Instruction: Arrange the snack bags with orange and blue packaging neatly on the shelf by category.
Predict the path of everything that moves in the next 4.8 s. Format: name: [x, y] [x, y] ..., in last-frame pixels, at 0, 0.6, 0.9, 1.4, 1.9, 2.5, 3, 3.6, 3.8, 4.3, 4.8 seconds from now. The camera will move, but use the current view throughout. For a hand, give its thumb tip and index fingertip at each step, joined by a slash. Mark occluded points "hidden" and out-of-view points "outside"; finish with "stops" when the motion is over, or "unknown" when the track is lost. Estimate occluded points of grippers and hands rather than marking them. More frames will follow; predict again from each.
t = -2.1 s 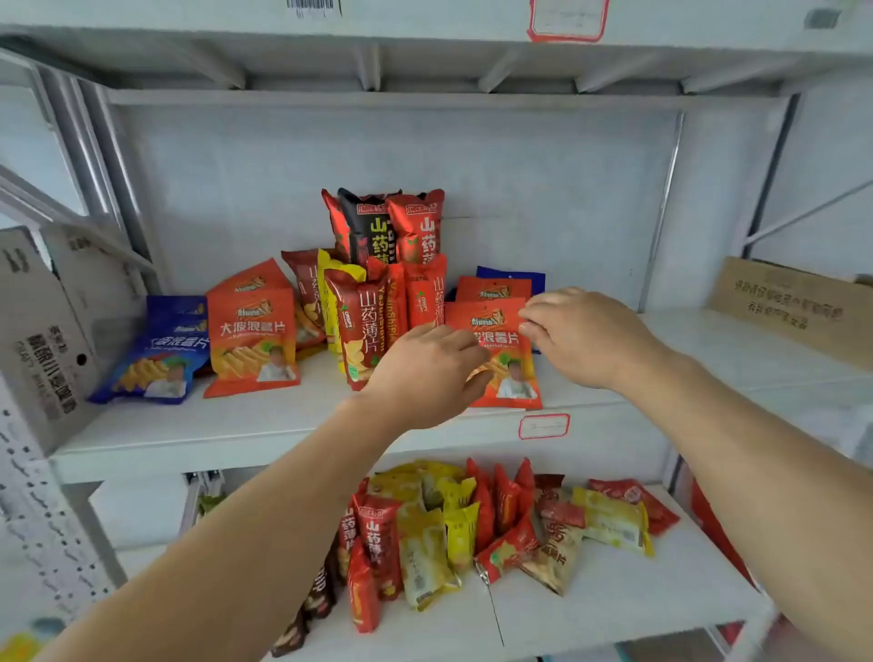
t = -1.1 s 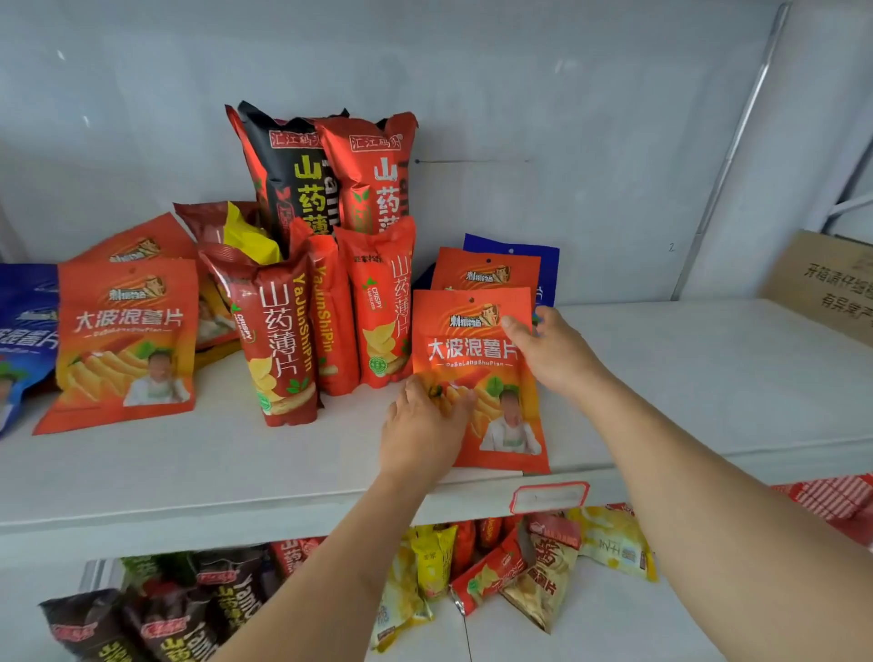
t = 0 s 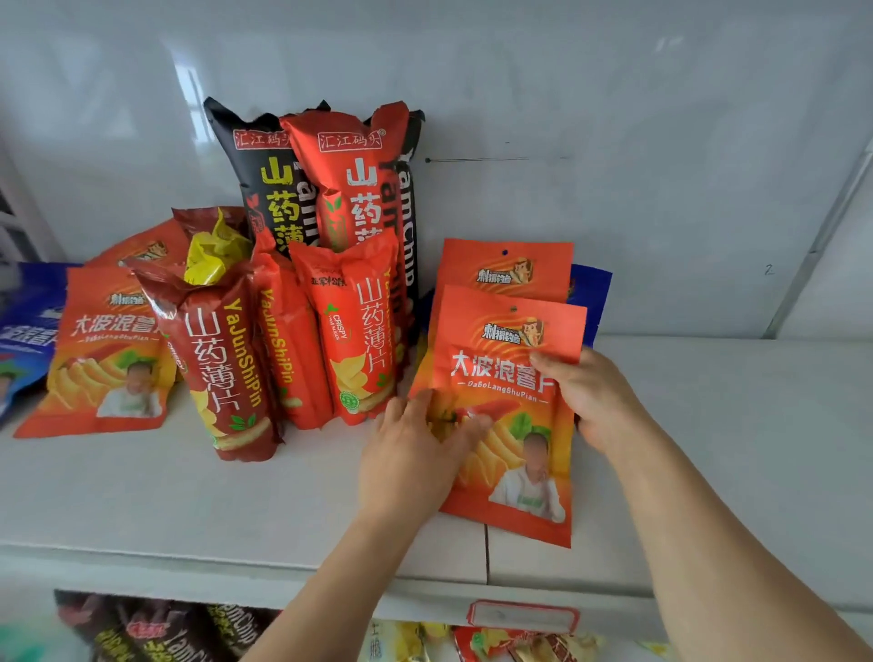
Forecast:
orange wavy chip bags: [503, 393] [568, 382] [565, 374] [569, 375] [579, 377] [665, 397] [816, 418] outside outside outside hidden
blue wavy chip bags: [589, 298] [469, 317] [472, 311] [491, 286] [490, 299] [560, 338] [686, 335] [835, 372] [835, 394] [807, 378] [807, 378]
left hand: [482, 410]/[427, 381] [470, 324]/[443, 342] [461, 290]/[466, 334] [513, 266]/[505, 312] [522, 313]/[518, 343] [560, 338]/[544, 338] [706, 356]/[684, 363] outside/[862, 371] outside/[863, 377] [799, 396]/[754, 404] [487, 485]/[463, 493]
right hand: [524, 349]/[526, 350] [590, 352]/[587, 352] [585, 345]/[581, 346] [587, 346]/[581, 344] [580, 353]/[574, 345] [676, 363]/[675, 346] [826, 377]/[826, 365] outside outside outside/[855, 367] [570, 464]/[555, 452]

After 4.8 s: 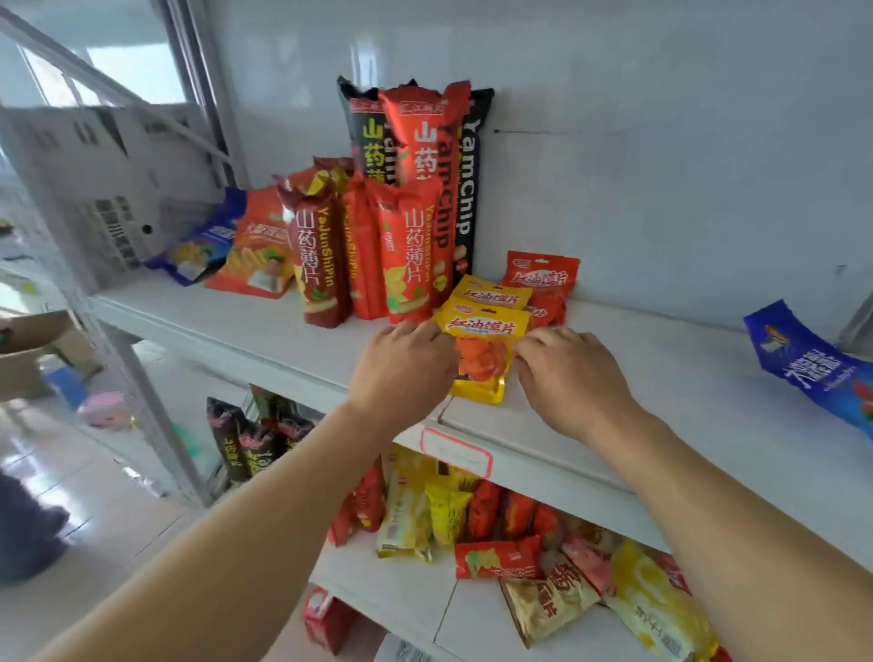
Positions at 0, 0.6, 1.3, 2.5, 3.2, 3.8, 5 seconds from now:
orange wavy chip bags: [259, 246] [259, 246] [259, 246] [294, 245] [290, 262] [296, 249] [258, 240]
blue wavy chip bags: [202, 243] [202, 243] [202, 243] [233, 255] [225, 257] [216, 256] [188, 267]
left hand: [449, 351]/[437, 359] [263, 301]/[261, 303] [225, 226]/[219, 217] [232, 226]/[227, 234] [225, 227]/[220, 237] [217, 224]/[222, 230] [186, 236]/[192, 234]
right hand: [515, 355]/[515, 353] [308, 310]/[307, 309] [243, 248]/[271, 235] [313, 232]/[325, 250] [317, 242]/[317, 254] [324, 237]/[329, 251] [288, 222]/[278, 229]

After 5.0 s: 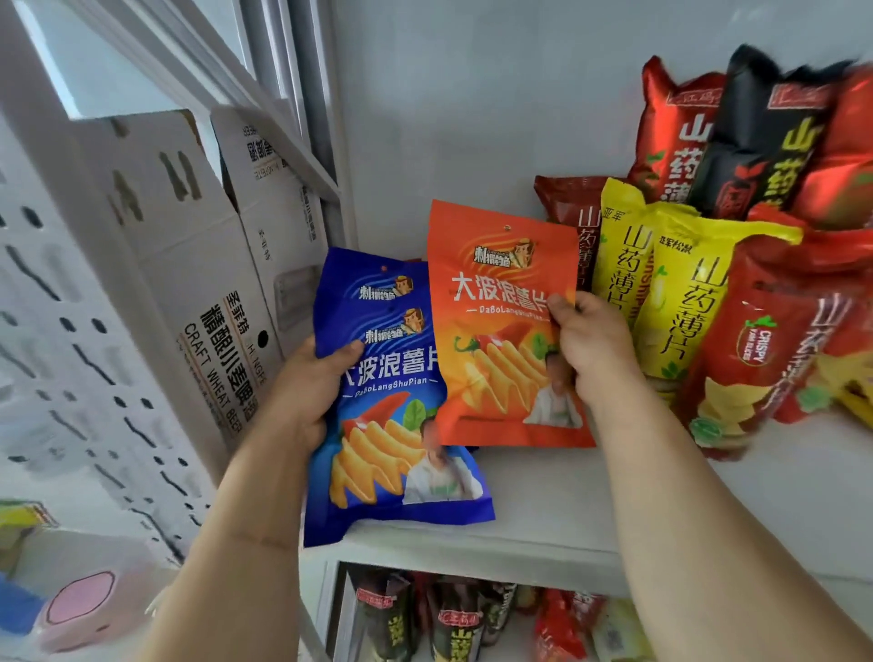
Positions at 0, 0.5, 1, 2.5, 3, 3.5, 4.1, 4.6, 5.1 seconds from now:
orange wavy chip bags: [507, 328] [577, 409] [693, 514] outside outside outside outside outside outside
blue wavy chip bags: [389, 399] [394, 521] outside outside outside outside outside outside outside
left hand: [365, 342]/[361, 335] [367, 430]/[373, 427] [485, 577]/[486, 571] outside outside outside outside outside outside
right hand: [551, 291]/[539, 305] [657, 394]/[637, 408] [857, 517]/[823, 500] outside outside outside outside outside outside

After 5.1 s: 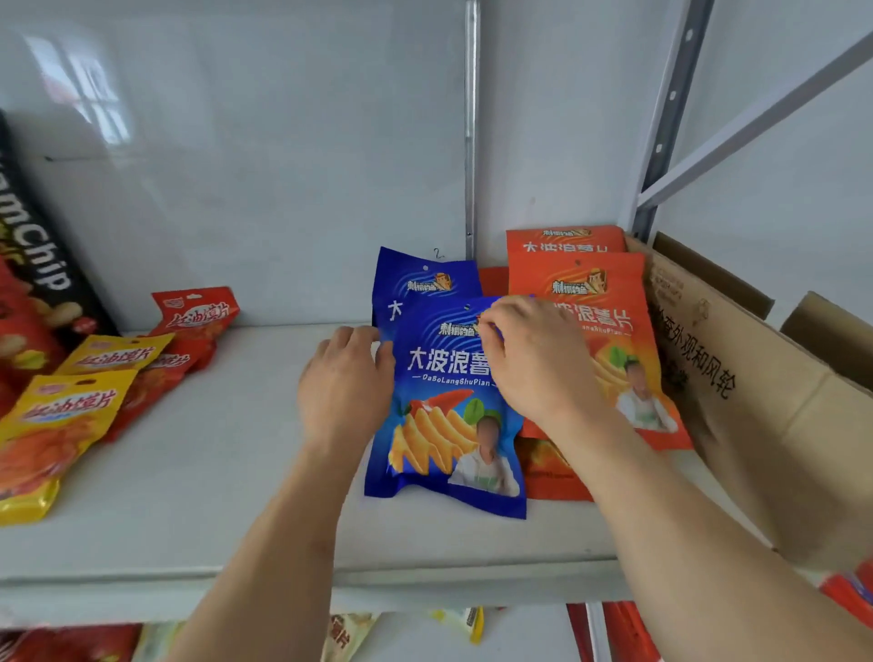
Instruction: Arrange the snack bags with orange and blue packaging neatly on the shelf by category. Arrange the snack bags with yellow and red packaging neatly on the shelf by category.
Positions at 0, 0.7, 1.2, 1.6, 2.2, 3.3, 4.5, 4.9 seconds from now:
flat yellow snack packets: [57, 423] [57, 423] [57, 423] [92, 436] [97, 434] [227, 389] [266, 349] [266, 349]
flat red snack packets: [175, 348] [175, 348] [175, 348] [182, 345] [197, 338] [315, 344] [319, 325] [319, 325]
left hand: [379, 339]/[371, 334] [167, 417]/[160, 411] [34, 388]/[13, 368] [66, 391]/[26, 387] [76, 390]/[59, 380] [173, 341]/[184, 341] outside outside
right hand: [488, 324]/[490, 324] [256, 379]/[272, 381] [174, 347]/[207, 342] [178, 331]/[217, 329] [194, 333]/[196, 333] [317, 317]/[331, 326] [67, 508]/[86, 508] outside

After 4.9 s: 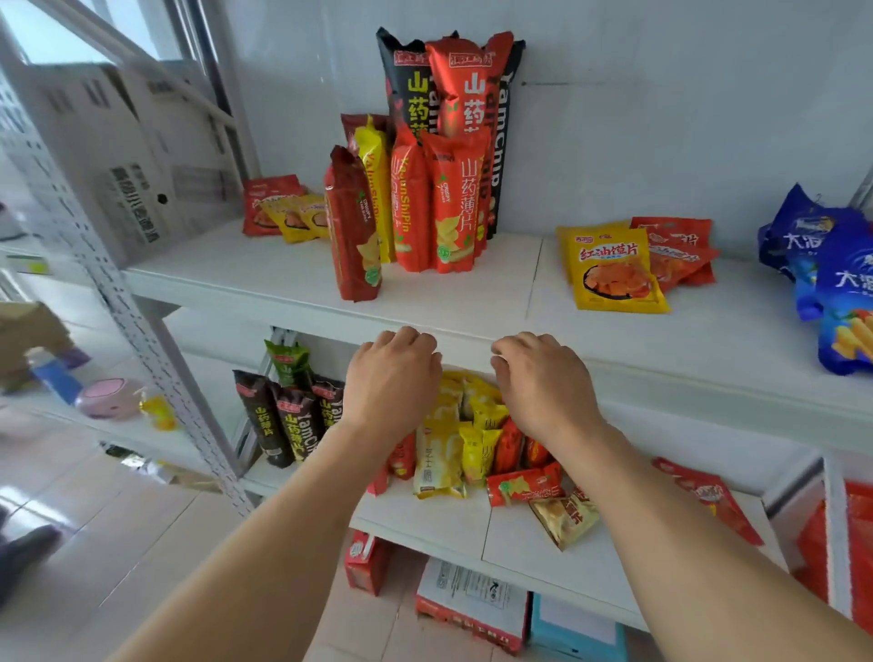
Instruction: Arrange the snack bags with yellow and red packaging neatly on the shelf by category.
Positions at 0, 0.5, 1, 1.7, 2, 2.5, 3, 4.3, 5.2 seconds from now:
flat yellow snack packets: [300, 217] [300, 217] [300, 217] [303, 215] [296, 227] [291, 243] [291, 249] [261, 305] [402, 422]
flat red snack packets: [269, 202] [269, 202] [269, 202] [280, 211] [286, 215] [286, 201] [295, 202] [240, 264] [350, 372]
left hand: [429, 356]/[422, 359] [226, 309]/[234, 313] [211, 257]/[217, 258] [256, 191]/[252, 198] [258, 187]/[264, 201] [265, 193]/[266, 196] [269, 194]/[274, 198] [207, 222]/[212, 232] [320, 305]/[333, 317]
right hand: [497, 352]/[496, 351] [286, 312]/[295, 312] [261, 240]/[271, 233] [309, 210]/[333, 213] [314, 206]/[333, 209] [285, 213]/[323, 224] [287, 223]/[310, 226] [269, 281]/[278, 287] [419, 403]/[425, 411]

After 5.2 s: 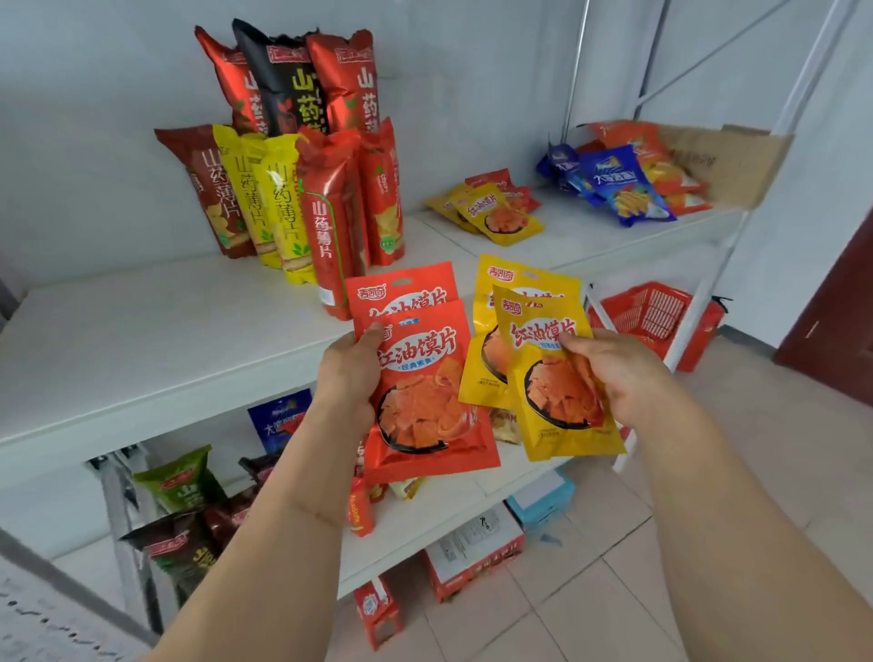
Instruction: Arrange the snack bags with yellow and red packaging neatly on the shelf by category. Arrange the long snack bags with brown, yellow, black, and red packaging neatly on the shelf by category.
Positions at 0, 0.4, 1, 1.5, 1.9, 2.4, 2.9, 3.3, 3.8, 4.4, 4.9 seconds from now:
flat yellow snack packets: [540, 358] [623, 293] [599, 219] [551, 214] [537, 209] [542, 208] [542, 208] [542, 208] [542, 208] [542, 208] hidden
flat red snack packets: [417, 375] [499, 296] [500, 211] [476, 212] [482, 210] [487, 200] stops
long brown yam chip bag: [330, 229] [330, 229] [330, 229] [330, 229] [330, 229] [330, 229] [330, 229] [330, 229] [330, 229] [266, 236] [181, 234]
left hand: [380, 321]/[392, 327] [480, 246]/[485, 256] [492, 171]/[492, 180] [467, 161]/[458, 170] [472, 162]/[451, 158] [501, 198]/[494, 202] [486, 221]/[475, 226] [441, 238]/[430, 241] [380, 241]/[335, 220] [318, 255]/[246, 244] [246, 262]/[154, 244]
right hand: [549, 333]/[548, 339] [631, 265]/[625, 273] [605, 198]/[603, 205] [556, 189]/[557, 198] [552, 181]/[553, 187] [537, 187]/[534, 188] [508, 216]/[506, 216] [460, 224]/[454, 226] [396, 229]/[391, 222] [336, 229]/[328, 220] [268, 226]/[306, 196]

